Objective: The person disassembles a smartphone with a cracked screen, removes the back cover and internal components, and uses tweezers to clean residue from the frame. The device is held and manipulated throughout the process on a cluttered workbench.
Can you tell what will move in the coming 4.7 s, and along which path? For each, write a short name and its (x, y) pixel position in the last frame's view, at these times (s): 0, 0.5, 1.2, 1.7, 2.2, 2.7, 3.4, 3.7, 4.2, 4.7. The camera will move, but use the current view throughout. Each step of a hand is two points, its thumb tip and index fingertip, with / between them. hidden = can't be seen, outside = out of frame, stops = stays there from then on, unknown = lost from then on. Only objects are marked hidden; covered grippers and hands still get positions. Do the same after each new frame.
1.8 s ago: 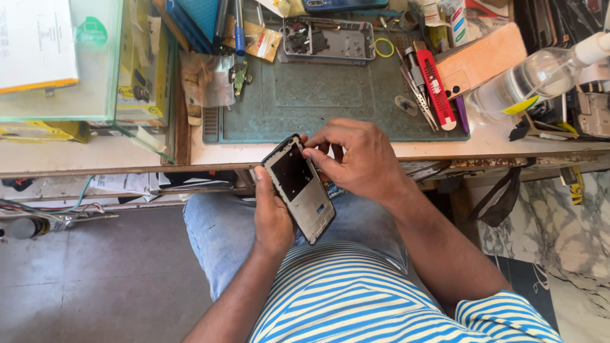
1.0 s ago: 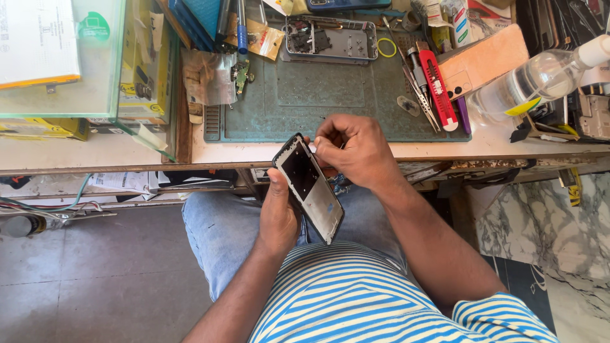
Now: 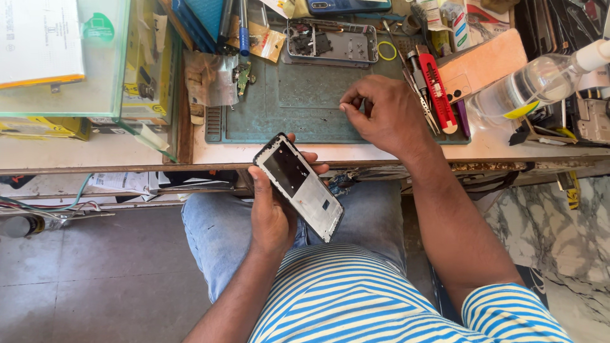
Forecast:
smartphone frame with black and silver plate: (298, 188) (294, 181) (301, 169) (274, 127) (274, 113) (284, 115) (276, 118) (271, 118) (273, 121) (280, 121)
left hand: (249, 169)/(288, 138) (237, 168)/(281, 134) (252, 152)/(288, 122) (213, 111)/(260, 75) (221, 102)/(259, 64) (243, 111)/(271, 70) (224, 110)/(260, 67) (216, 117)/(243, 68) (212, 114)/(239, 64) (225, 109)/(253, 62)
right hand: (342, 108)/(346, 104) (339, 119)/(339, 115) (313, 156)/(315, 149) (344, 123)/(344, 119) (325, 137)/(329, 130) (324, 135)/(334, 131) (341, 120)/(349, 118) (336, 121)/(340, 115) (334, 119)/(336, 113) (306, 120)/(311, 110)

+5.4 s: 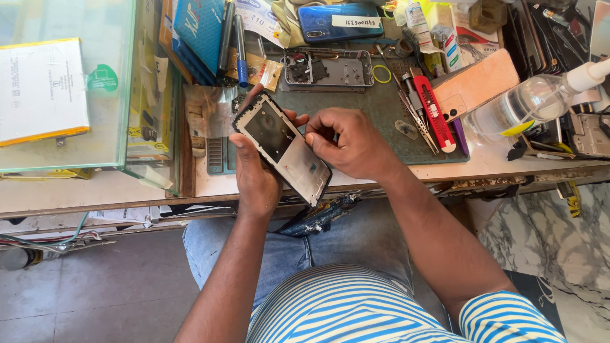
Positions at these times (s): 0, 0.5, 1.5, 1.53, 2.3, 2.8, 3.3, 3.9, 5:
smartphone frame with black and silver plate: (283, 149) (285, 149) (287, 150) (287, 150) (281, 149) (283, 150) (286, 149) (295, 151) (291, 161)
left hand: (230, 140)/(255, 87) (233, 140)/(257, 91) (238, 141)/(260, 89) (238, 141)/(260, 89) (227, 142)/(251, 89) (230, 140)/(253, 88) (238, 139)/(258, 88) (264, 139)/(268, 91) (242, 132)/(273, 96)
right hand: (309, 137)/(311, 136) (313, 141)/(319, 136) (315, 129)/(319, 132) (316, 128)/(321, 132) (335, 136)/(332, 130) (338, 134)/(328, 126) (299, 127)/(300, 117) (298, 122)/(304, 115) (305, 126)/(305, 130)

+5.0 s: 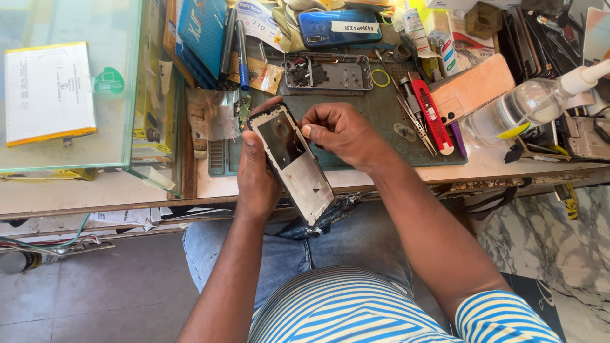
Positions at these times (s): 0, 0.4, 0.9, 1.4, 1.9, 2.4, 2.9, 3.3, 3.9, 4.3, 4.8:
left hand: (243, 134)/(274, 100) (266, 129)/(286, 105) (248, 129)/(278, 105) (244, 131)/(273, 104) (246, 132)/(277, 104) (244, 131)/(276, 105) (247, 132)/(277, 103) (247, 131)/(279, 103) (247, 128)/(280, 101) (271, 131)/(288, 103) (256, 130)/(287, 106)
right hand: (305, 129)/(305, 134) (307, 140)/(316, 142) (320, 132)/(323, 134) (333, 136)/(336, 132) (330, 133)/(334, 131) (333, 135)/(337, 132) (336, 137)/(337, 133) (332, 132)/(342, 131) (308, 120)/(309, 115) (299, 115)/(304, 113) (307, 112)/(307, 118)

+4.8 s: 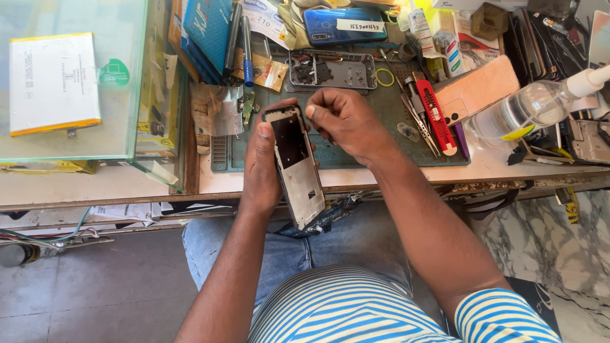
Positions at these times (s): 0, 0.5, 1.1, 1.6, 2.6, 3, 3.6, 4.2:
smartphone frame with black and silver plate: (295, 166) (289, 165) (277, 160) (273, 158) (288, 140) (288, 139) (283, 147) (277, 150)
left hand: (259, 126)/(291, 103) (249, 123)/(284, 101) (222, 121)/(270, 94) (213, 118)/(267, 89) (257, 138)/(260, 90) (261, 136)/(261, 93) (227, 128)/(255, 90) (219, 127)/(249, 89)
right hand: (310, 110)/(310, 116) (331, 125)/(334, 122) (350, 129)/(342, 122) (349, 134)/(344, 128) (295, 162)/(298, 155) (296, 159)/(300, 159) (345, 136)/(351, 134) (342, 146)/(353, 141)

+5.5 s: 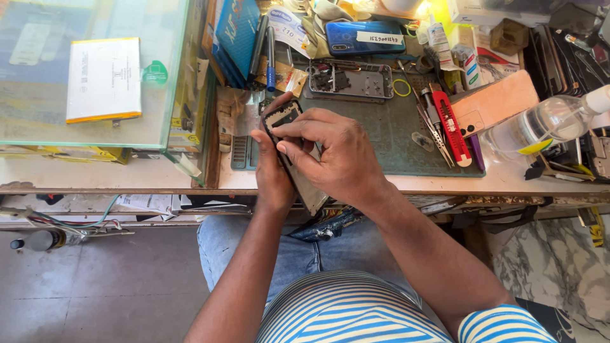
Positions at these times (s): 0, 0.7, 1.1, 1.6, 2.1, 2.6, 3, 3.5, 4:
smartphone frame with black and silver plate: (297, 162) (304, 161) (307, 160) (297, 136) (308, 155) (302, 145) (312, 154) (305, 153) (305, 153)
left hand: (250, 133)/(286, 99) (263, 137)/(290, 98) (272, 139)/(290, 99) (275, 138)/(289, 100) (273, 141)/(290, 99) (277, 140)/(291, 99) (278, 137)/(289, 100) (262, 135)/(279, 99) (263, 136)/(279, 100)
right hand: (282, 147)/(276, 131) (292, 143)/(295, 141) (293, 150)/(298, 147) (301, 145)/(303, 144) (304, 156)/(307, 153) (303, 154)/(308, 153) (322, 137)/(327, 141) (359, 141)/(364, 136) (361, 142)/(363, 136)

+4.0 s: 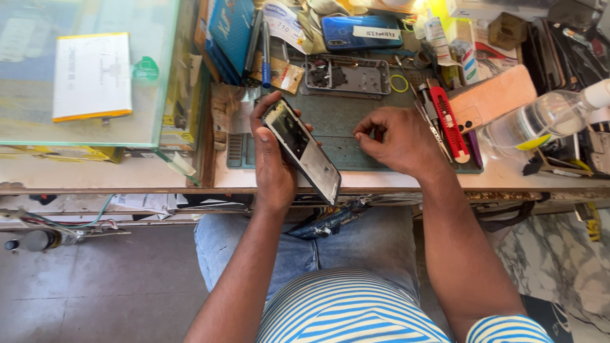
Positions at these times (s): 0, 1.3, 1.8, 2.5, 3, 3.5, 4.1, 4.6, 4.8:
smartphone frame with black and silver plate: (302, 151) (305, 144) (298, 138) (291, 127) (309, 153) (297, 158) (292, 160) stops
left hand: (259, 133)/(275, 96) (267, 130)/(274, 95) (271, 133)/(277, 95) (281, 137)/(278, 98) (271, 128)/(276, 99) (246, 130)/(272, 99) (243, 130)/(273, 101) (240, 129)/(272, 101) (237, 130)/(268, 99)
right hand: (358, 139)/(360, 133) (318, 154)/(316, 145) (305, 149)/(309, 143) (296, 143)/(304, 135) (315, 120)/(318, 122) (350, 136)/(353, 130) (415, 117)/(411, 105) (438, 141)/(440, 127) (444, 148)/(446, 129)

